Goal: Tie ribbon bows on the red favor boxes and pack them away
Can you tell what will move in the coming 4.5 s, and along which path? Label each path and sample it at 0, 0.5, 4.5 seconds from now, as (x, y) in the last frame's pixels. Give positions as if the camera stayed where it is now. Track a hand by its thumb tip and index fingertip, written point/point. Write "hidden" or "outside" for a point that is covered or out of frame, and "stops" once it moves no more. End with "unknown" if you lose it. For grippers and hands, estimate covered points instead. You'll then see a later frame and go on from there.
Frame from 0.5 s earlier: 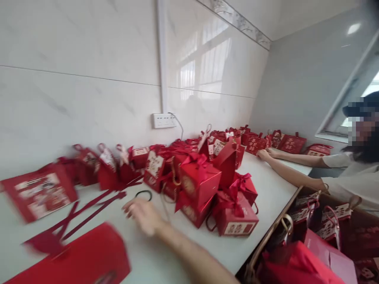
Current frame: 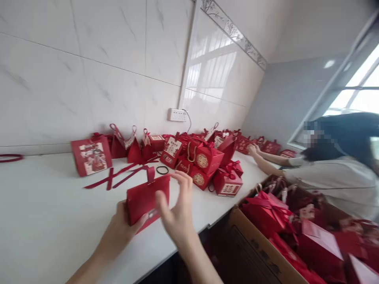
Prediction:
red floral favor pouch with loop handle: (147, 202) (177, 215) outside
right hand: (160, 195)/(170, 177) (194, 221)/(201, 206) outside

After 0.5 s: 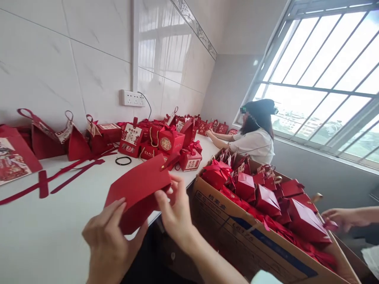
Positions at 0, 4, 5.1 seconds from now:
red floral favor pouch with loop handle: (139, 193) hidden outside

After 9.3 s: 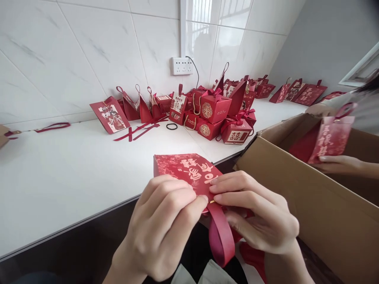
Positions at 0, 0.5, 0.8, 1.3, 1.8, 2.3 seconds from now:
red floral favor pouch with loop handle: (188, 178) (205, 180) (214, 179) (215, 219) (213, 198) (231, 214)
left hand: (191, 206)/(204, 201) (210, 207)/(218, 204) (213, 202)/(222, 209) (209, 181)/(222, 175) (217, 173)/(200, 181) (223, 175)/(217, 179)

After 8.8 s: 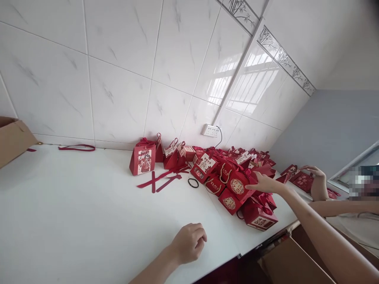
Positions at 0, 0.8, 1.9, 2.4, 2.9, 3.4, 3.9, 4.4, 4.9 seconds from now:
red square favor box with satin bow: (243, 184) (190, 205) (170, 207) (172, 208) (173, 208) (172, 207) (172, 211) stops
left hand: (198, 239)/(204, 243) (163, 191)/(167, 185) (158, 189)/(158, 189) (167, 199)/(164, 191) (168, 211)/(171, 214) (173, 202)/(162, 189) (176, 205)/(164, 190) (176, 200)/(163, 193) (176, 202)/(163, 193)
right hand: (244, 183)/(251, 170) (202, 215)/(190, 191) (177, 187)/(179, 191) (184, 189)/(185, 194) (183, 192)/(184, 196) (184, 191)/(184, 192) (185, 203)/(188, 198) (184, 216)/(189, 209) (187, 219)/(186, 209)

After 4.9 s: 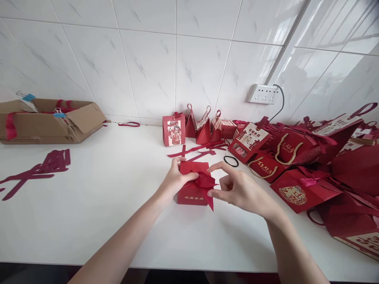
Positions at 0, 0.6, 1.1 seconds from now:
right hand: (209, 192)/(210, 181) (189, 205)/(199, 211) (210, 192)/(225, 207)

